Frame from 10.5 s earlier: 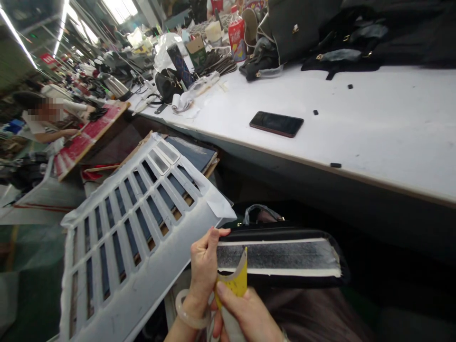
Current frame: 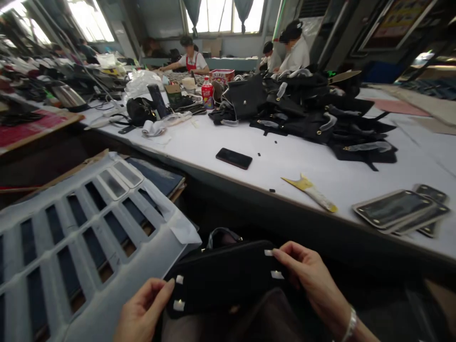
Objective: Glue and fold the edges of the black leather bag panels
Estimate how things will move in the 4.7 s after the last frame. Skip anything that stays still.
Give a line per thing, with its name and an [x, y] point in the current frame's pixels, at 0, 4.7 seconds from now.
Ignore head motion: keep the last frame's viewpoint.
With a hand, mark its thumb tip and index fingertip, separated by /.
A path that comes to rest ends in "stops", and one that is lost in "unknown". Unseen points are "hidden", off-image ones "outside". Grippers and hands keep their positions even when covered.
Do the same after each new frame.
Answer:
left hand: [176, 282]/[171, 298] [171, 285]/[198, 270]
right hand: [273, 249]/[282, 263] [271, 259]/[245, 258]

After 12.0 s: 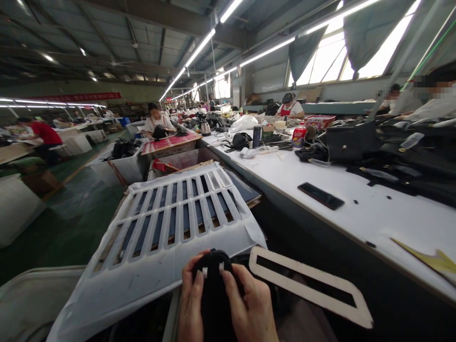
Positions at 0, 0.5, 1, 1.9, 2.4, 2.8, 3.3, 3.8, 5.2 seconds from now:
black leather bag: [214, 302] [213, 299] [219, 290] [221, 299] [221, 301] [215, 300] [217, 299] [215, 299] [219, 297]
black oblong panel with metal studs: [215, 308] [213, 303] [219, 293] [221, 300] [220, 306] [221, 304] [221, 304] [215, 305] [226, 319]
left hand: [197, 266]/[202, 260] [206, 262]/[212, 257] [210, 257]/[214, 255] [210, 254]/[217, 255] [190, 246]/[219, 245] [205, 281]/[194, 257] [209, 275]/[200, 255] [194, 254]/[210, 250] [198, 252]/[214, 254]
right hand: [225, 272]/[222, 286] [227, 268]/[218, 274] [227, 258]/[224, 269] [229, 259]/[229, 266] [224, 258]/[236, 270] [224, 282]/[225, 270] [226, 280]/[227, 261] [228, 279]/[230, 256] [235, 297]/[230, 280]

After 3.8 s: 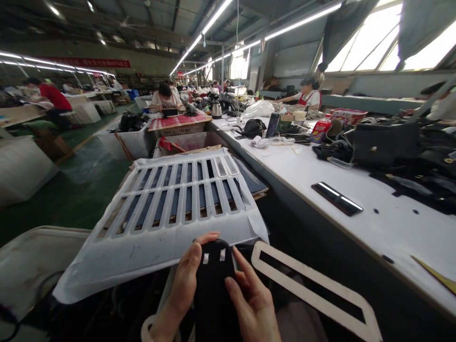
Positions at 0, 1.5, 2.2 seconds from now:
black oblong panel with metal studs: [216, 298] [229, 322] [218, 301]
left hand: [198, 244]/[214, 240] [202, 241]/[218, 245] [211, 245]/[214, 244]
right hand: [232, 274]/[234, 248] [240, 298]/[237, 280] [233, 281]/[240, 291]

